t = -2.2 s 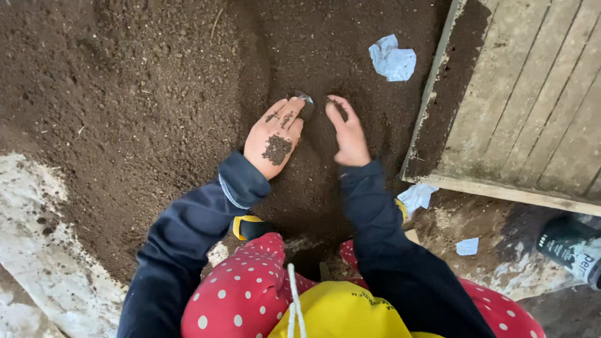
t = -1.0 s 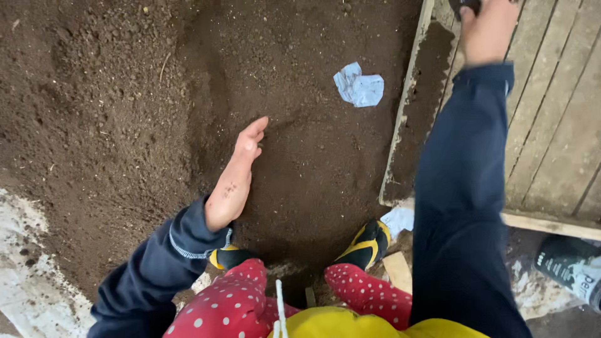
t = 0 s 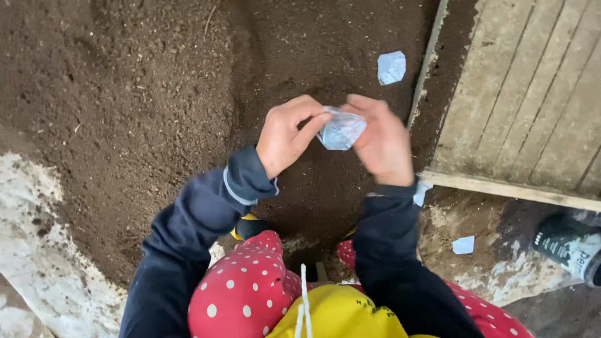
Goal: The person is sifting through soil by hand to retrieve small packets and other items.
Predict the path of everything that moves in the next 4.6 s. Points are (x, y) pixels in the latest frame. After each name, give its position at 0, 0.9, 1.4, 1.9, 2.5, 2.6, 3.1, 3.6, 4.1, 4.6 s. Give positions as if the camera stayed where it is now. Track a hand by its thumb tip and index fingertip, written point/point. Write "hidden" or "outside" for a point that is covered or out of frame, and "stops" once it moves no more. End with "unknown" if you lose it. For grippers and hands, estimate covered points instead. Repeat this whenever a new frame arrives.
small plastic soil bag: (340, 130) hidden hidden hidden hidden hidden hidden hidden (298, 92) outside
left hand: (333, 117)/(332, 119) (291, 118)/(289, 122) (295, 110)/(300, 90) (292, 115)/(289, 117) (288, 104)/(290, 74) (293, 99)/(298, 73) (293, 114)/(292, 106) (293, 116)/(294, 106) (292, 59)/(308, 66) (308, 82)/(316, 69)
right hand: (360, 109)/(343, 103) (358, 52)/(361, 35) (330, 13)/outside (299, 55)/(280, 38) (344, 89)/(321, 92) (307, 78)/(306, 75) (321, 130)/(327, 87) (316, 94)/(313, 84) (311, 94)/(306, 75) outside

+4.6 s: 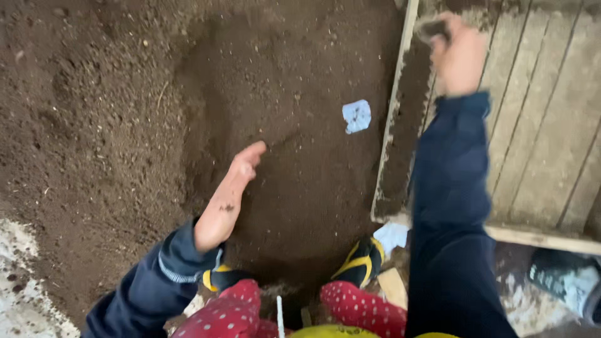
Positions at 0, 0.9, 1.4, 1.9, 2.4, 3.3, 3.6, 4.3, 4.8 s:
small plastic soil bag: hidden (324, 149) (264, 167) (269, 185) hidden hidden (240, 167) hidden hidden
left hand: (245, 167)/(262, 145) (285, 209)/(279, 177) (246, 167)/(245, 163) (259, 191)/(258, 200) (251, 171)/(252, 165) (234, 156)/(225, 157) (237, 182)/(240, 179) (247, 177)/(248, 169) (252, 176)/(252, 171)
right hand: (426, 40)/(420, 29) (324, 153)/(324, 155) (268, 174)/(278, 181) (274, 170)/(273, 165) (310, 142)/(321, 126) (282, 139)/(275, 129) unknown

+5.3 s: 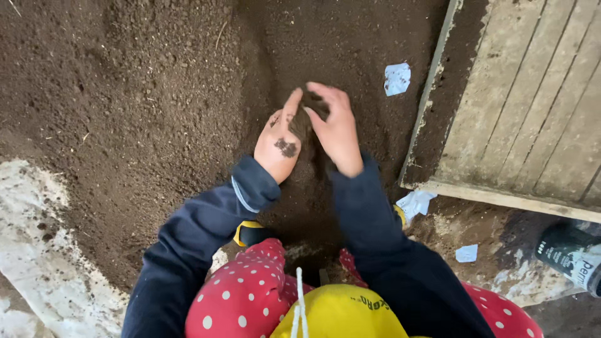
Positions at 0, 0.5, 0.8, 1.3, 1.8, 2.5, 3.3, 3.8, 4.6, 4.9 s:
small plastic soil bag: (302, 120) (323, 101) (443, 20) hidden hidden hidden hidden hidden hidden hidden
small plastic soil bag: hidden hidden hidden hidden (377, 114) (308, 110) (298, 122) hidden hidden (284, 108)
small plastic soil bag: hidden hidden hidden hidden hidden (363, 86) (389, 55) stops
left hand: (300, 124)/(304, 106) (304, 81)/(301, 64) (306, 95)/(309, 74) (310, 108)/(325, 103) (347, 158)/(346, 125) (298, 106)/(307, 93) (296, 130)/(297, 122) (299, 124)/(292, 133) (283, 120)/(294, 104) (285, 136)/(289, 123)
right hand: (309, 109)/(311, 86) (326, 118)/(332, 85) (449, 26)/outside outside (385, 109)/(384, 113) (370, 86)/(378, 83) (333, 122)/(352, 111) (330, 68)/(327, 52) (291, 70)/(285, 47) (298, 74)/(301, 47)

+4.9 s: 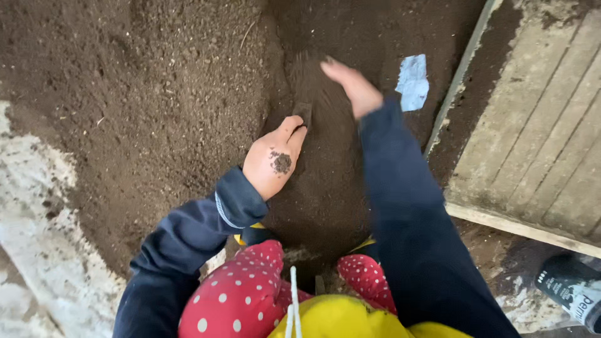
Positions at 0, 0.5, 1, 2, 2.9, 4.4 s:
small plastic soil bag: (302, 114) hidden hidden (321, 127) hidden hidden
left hand: (300, 142)/(305, 129) (316, 125)/(320, 114) (314, 127)/(313, 121) (309, 91)/(327, 90) (318, 114)/(338, 111) (313, 132)/(311, 125)
right hand: (320, 80)/(325, 53) (327, 117)/(336, 90) (329, 125)/(331, 106) (332, 129)/(327, 105) outside (383, 105)/(392, 96)

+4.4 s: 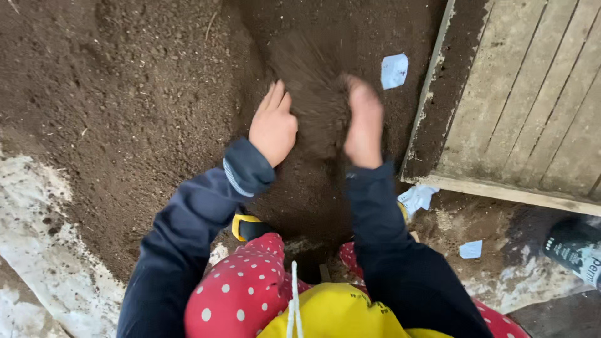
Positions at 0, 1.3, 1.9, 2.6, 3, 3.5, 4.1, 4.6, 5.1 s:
small plastic soil bag: hidden (292, 116) (298, 110) (305, 103) (301, 99) (296, 92) outside hidden hidden
left hand: (295, 121)/(293, 115) (286, 125)/(289, 116) (293, 121)/(300, 97) (294, 129)/(296, 117) (290, 116)/(290, 95) (283, 61)/(308, 68) (260, 84)/(291, 82) (277, 104)/(303, 110) (343, 159)/(330, 122)

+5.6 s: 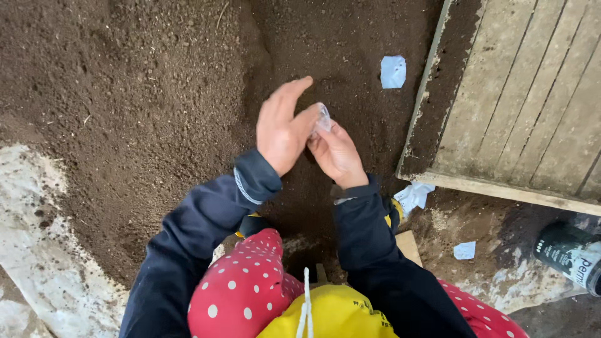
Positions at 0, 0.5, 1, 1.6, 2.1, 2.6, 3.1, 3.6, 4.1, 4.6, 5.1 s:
small plastic soil bag: (321, 119) (297, 102) hidden hidden (290, 94) (294, 99) (297, 104) (301, 109) (301, 91) outside hidden
left hand: (317, 111)/(315, 105) (294, 111)/(294, 107) (301, 114)/(296, 112) (293, 102)/(298, 88) (287, 112)/(290, 101) (291, 103)/(303, 86) (298, 108)/(295, 105) (288, 110)/(291, 84) (282, 53)/(303, 64) (285, 65)/(301, 54) (269, 72)/(294, 80)
right hand: (319, 120)/(317, 114) (331, 117)/(353, 103) (336, 63)/(330, 55) (318, 86)/(321, 67) (311, 85)/(308, 47) (309, 97)/(312, 75) (311, 100)/(309, 78) (320, 88)/(308, 81) (313, 90)/(306, 69) outside outside

